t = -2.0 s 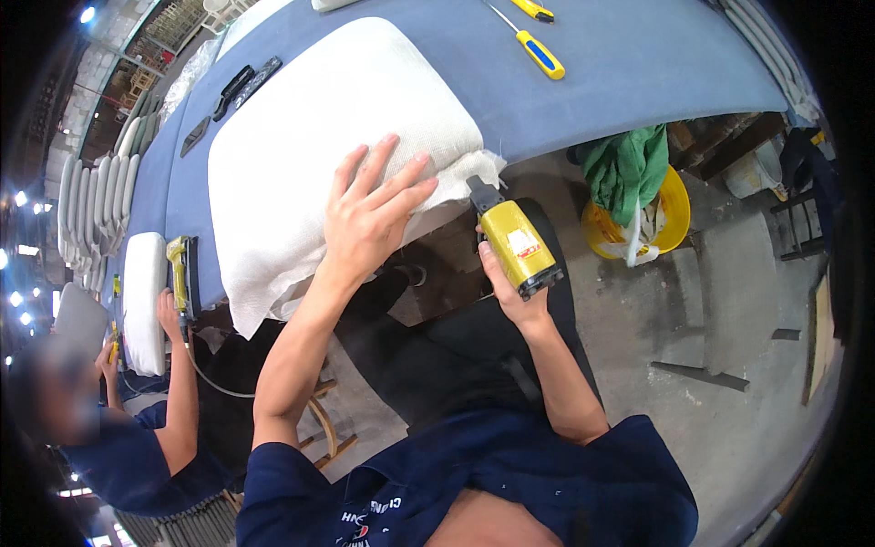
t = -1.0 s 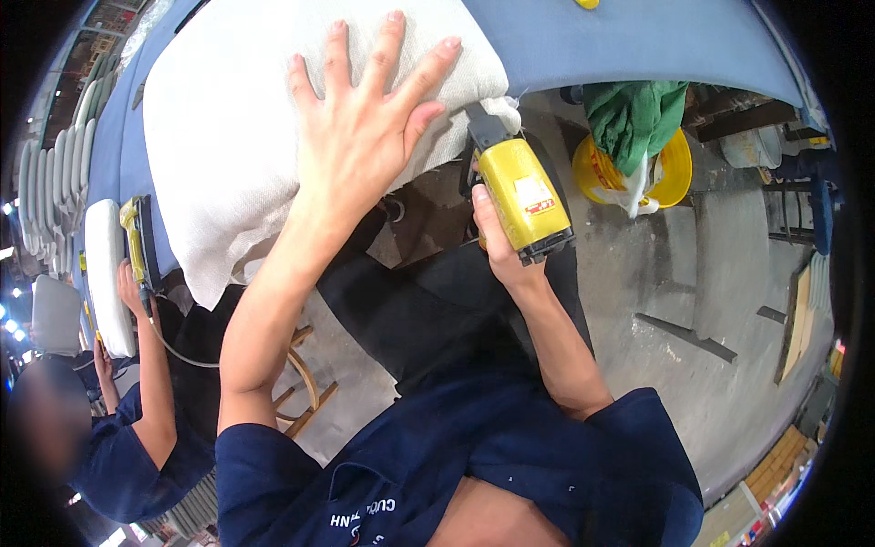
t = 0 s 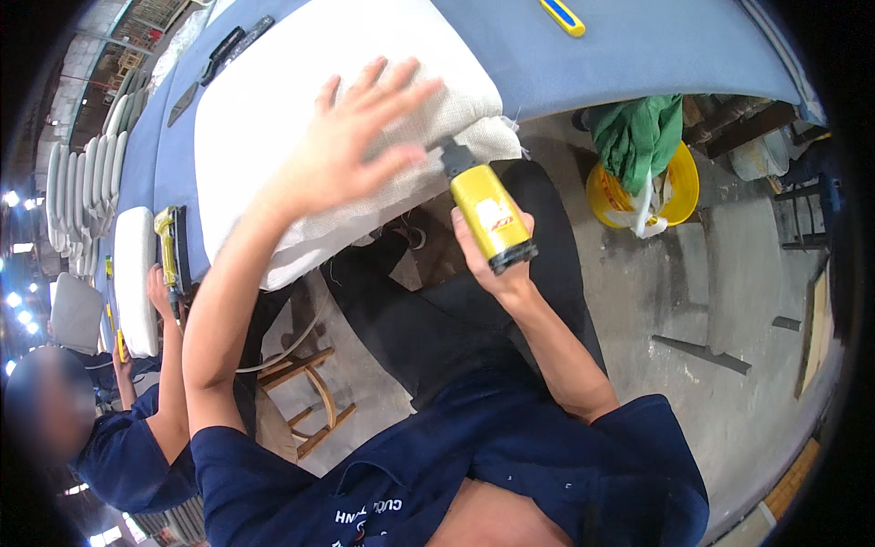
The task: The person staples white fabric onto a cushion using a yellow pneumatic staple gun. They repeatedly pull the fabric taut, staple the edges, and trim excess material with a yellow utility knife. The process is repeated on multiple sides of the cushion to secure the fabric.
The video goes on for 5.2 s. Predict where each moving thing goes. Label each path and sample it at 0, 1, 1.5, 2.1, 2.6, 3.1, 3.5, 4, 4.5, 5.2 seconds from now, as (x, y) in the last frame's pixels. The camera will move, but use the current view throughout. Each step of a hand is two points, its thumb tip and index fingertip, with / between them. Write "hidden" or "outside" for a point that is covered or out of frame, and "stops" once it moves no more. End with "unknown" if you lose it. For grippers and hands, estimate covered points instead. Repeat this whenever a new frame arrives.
white fabric-covered cushion: (339, 116) (346, 142) (335, 130) (329, 133) (341, 128) (329, 117) (327, 132) (332, 138) (326, 119) (305, 163)
yellow pneumatic staple gun: (487, 209) (459, 223) (475, 218) (480, 230) (429, 249) (446, 228) (460, 221) (425, 260) (440, 232) (619, 6)
yellow and blue screwdriver: (558, 12) (558, 12) (558, 12) (558, 12) (558, 12) (558, 12) (558, 12) (558, 12) (558, 12) outside
left hand: (409, 140)/(432, 77) (391, 158)/(436, 102) (395, 145)/(407, 81) (394, 163)/(410, 107) (370, 170)/(410, 119) (353, 151)/(362, 87) (366, 143)/(371, 93) (358, 185)/(386, 130) (355, 184)/(372, 124) (352, 323)/(319, 291)
right hand: (455, 212)/(461, 203) (425, 229)/(432, 218) (439, 221)/(446, 213) (439, 223)/(440, 205) (403, 253)/(413, 223) (414, 231)/(425, 209) (423, 230)/(429, 212) (394, 256)/(405, 235) (418, 246)/(422, 228) (547, 15)/outside

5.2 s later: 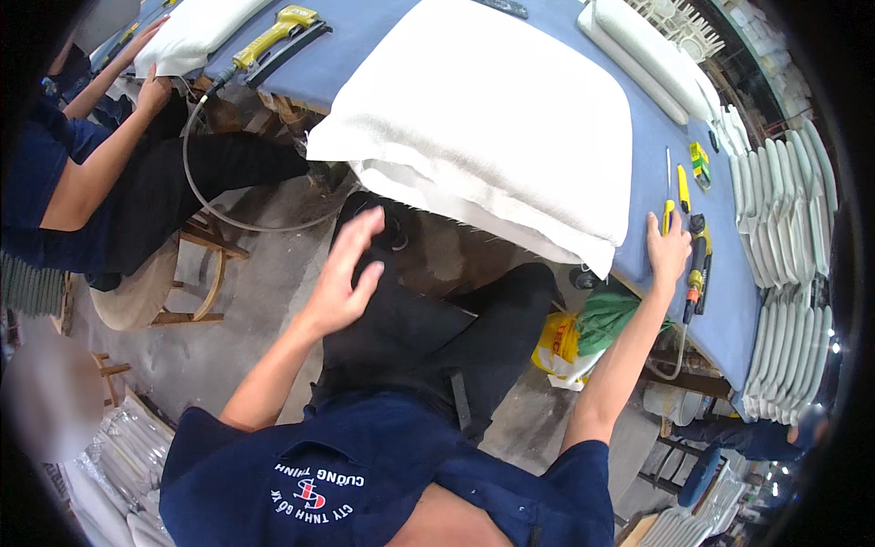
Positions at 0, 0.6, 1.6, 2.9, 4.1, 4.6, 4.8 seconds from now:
white fabric-covered cushion: (485, 137) (487, 137) (486, 117) (483, 123) (481, 112) (494, 113) (515, 115)
yellow and blue screwdriver: (669, 205) (648, 327) (632, 308) (643, 255) (617, 116) (648, 195) (740, 292)
left hand: (374, 269)/(380, 220) (483, 202)/(466, 97) (490, 201)/(458, 110) (485, 199)/(467, 109) (475, 190)/(469, 116) (460, 196)/(468, 162) (467, 200)/(481, 174)
right hand: (656, 216)/(679, 210) (668, 386)/(677, 338) (684, 322)/(666, 326) (767, 313)/(734, 292) (663, 63)/(656, 83) (735, 150)/(716, 169) (807, 343)/(794, 330)

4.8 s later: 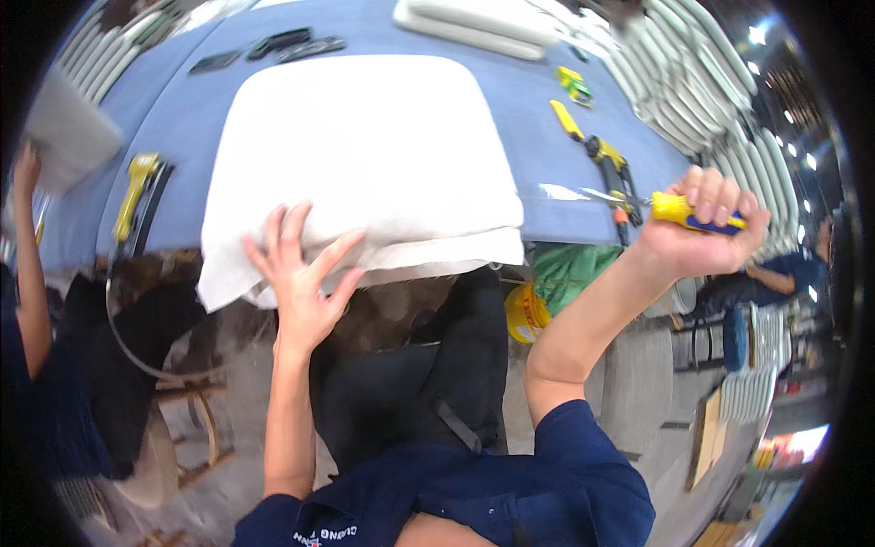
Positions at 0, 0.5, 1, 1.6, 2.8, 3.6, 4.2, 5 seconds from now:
white fabric-covered cushion: (362, 164) (374, 171) (385, 169) (362, 183) (380, 175) (445, 182) (428, 180) (446, 188)
yellow pneumatic staple gun: (614, 174) (614, 174) (614, 174) (614, 174) (614, 174) (619, 179) (654, 175) (478, 320)
yellow and blue screwdriver: (660, 206) (548, 173) (595, 190) (576, 180) (604, 210) stops
left hand: (357, 270)/(356, 241) (329, 250)/(330, 253) (317, 257)/(317, 250) (341, 252)/(337, 247) (216, 219)/(214, 202) (460, 122)/(464, 91) (480, 186)/(484, 149) (433, 239)/(493, 213)
right hand: (760, 216)/(738, 215) (559, 200)/(574, 191) (570, 200)/(592, 198) (545, 204)/(544, 196) (530, 179)/(532, 165) (611, 174)/(623, 169) (660, 171)/(665, 168) (452, 308)/(473, 287)

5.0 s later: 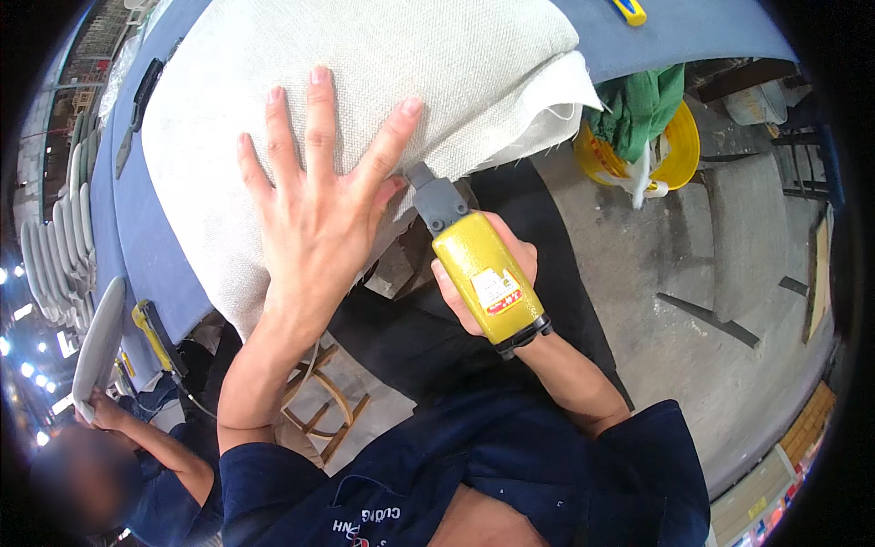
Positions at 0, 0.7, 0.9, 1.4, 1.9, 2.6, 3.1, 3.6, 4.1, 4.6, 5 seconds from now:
white fabric-covered cushion: (349, 103) (347, 76) (330, 94) (329, 99) (342, 86) (327, 108) (337, 105) (330, 99) (328, 115) (323, 137) (320, 130)
yellow pneumatic staple gun: (481, 267) (433, 268) (464, 241) (466, 263) (409, 285) (458, 245) (400, 288) (377, 294) (429, 259) (407, 295) (394, 295)
left hand: (370, 180)/(416, 107) (379, 181)/(406, 101) (325, 134)/(333, 56) (357, 192)/(389, 130) (354, 191)/(384, 121) (330, 181)/(315, 112) (323, 218)/(343, 146) (333, 210)/(322, 136) (279, 161)/(262, 102) (319, 218)/(334, 155) (306, 224)/(327, 151)
right hand: (434, 266)/(454, 222) (404, 277)/(420, 238) (427, 248)/(439, 218) (427, 263)/(434, 240) (388, 289)/(397, 254) (423, 256)/(433, 225) (372, 296)/(385, 263) (367, 304)/(377, 268) (396, 273)/(406, 241) (374, 300)/(384, 256) (367, 304)/(371, 273)

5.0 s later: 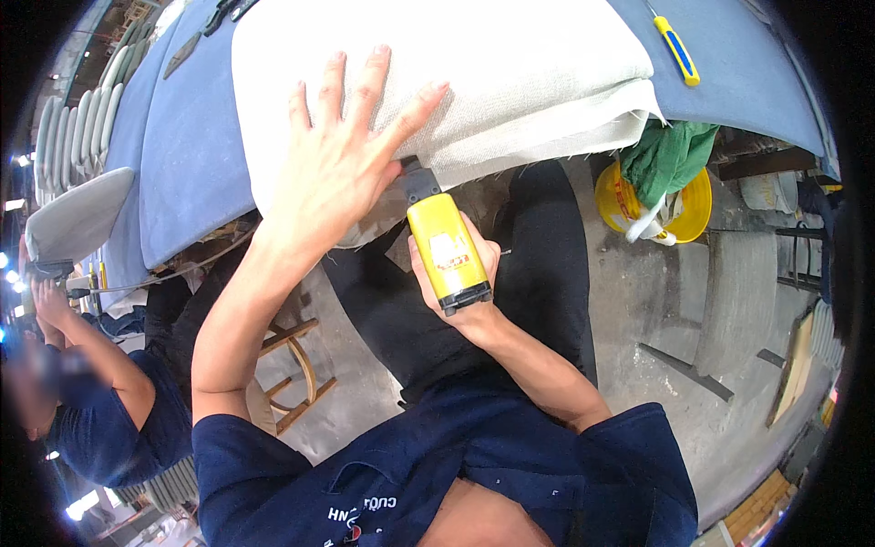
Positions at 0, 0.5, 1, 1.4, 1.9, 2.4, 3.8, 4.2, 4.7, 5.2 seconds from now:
white fabric-covered cushion: (431, 75) (416, 75) (374, 75) (365, 90) (346, 74) (295, 113) (319, 67) (330, 87) (338, 69) (353, 44)
yellow pneumatic staple gun: (446, 243) (465, 221) (731, 40) (715, 63) stops
left hand: (378, 155)/(444, 88) (391, 151)/(426, 71) (460, 200)/(430, 124) (387, 270)/(369, 244) (393, 193)/(388, 168) (409, 225)/(395, 210) (399, 261)/(392, 255) (316, 227)/(289, 196) (323, 214)/(304, 142) (317, 228)/(328, 134)
right hand: (413, 249)/(427, 219) (430, 240)/(438, 225) (723, 54)/(740, 50) (617, 118)/(611, 81) (459, 112)/(443, 24) (351, 194)/(329, 104) (343, 227)/(361, 221) (349, 227)/(357, 215) (367, 210)/(363, 198) (373, 214)/(358, 201)

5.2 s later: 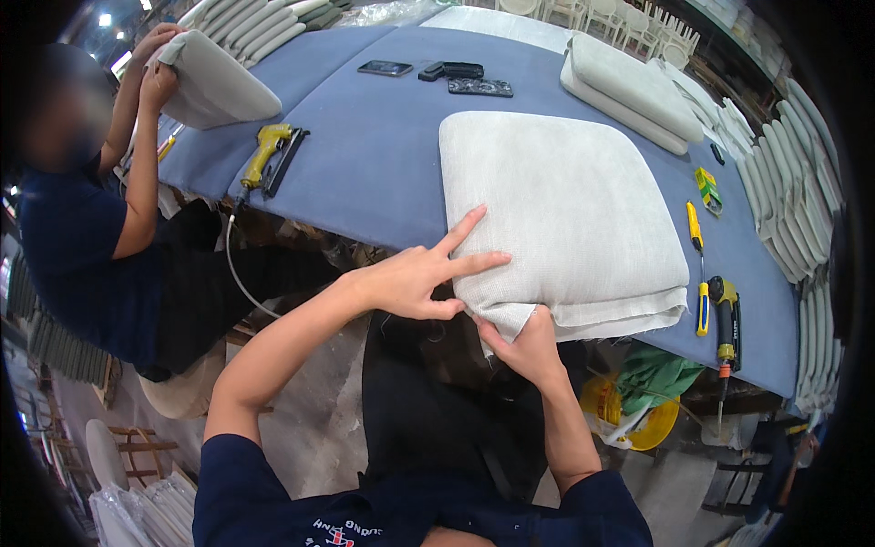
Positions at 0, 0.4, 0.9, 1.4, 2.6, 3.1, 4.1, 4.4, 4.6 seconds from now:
white fabric-covered cushion: (561, 222) (576, 219) (572, 228) (568, 237) (552, 281) (559, 282) (552, 255) (555, 270) (552, 274)
yellow pneumatic staple gun: (725, 319) (725, 319) (727, 312) (740, 312) (482, 381) (482, 380) (706, 320) stops
left hand: (448, 306)/(507, 258) (457, 312)/(515, 278) (459, 311)/(513, 284) (476, 304)/(524, 274) (487, 302)/(508, 257) (473, 302)/(510, 263) (476, 306)/(487, 253) (482, 309)/(493, 254) (482, 305)/(496, 245)
right hand: (483, 323)/(480, 308) (490, 330)/(490, 317) (717, 302)/(735, 289) (736, 307)/(750, 295) (458, 375)/(476, 361) (458, 376)/(477, 363) (597, 349)/(596, 339) (511, 354)/(521, 321) (496, 333)/(494, 334)

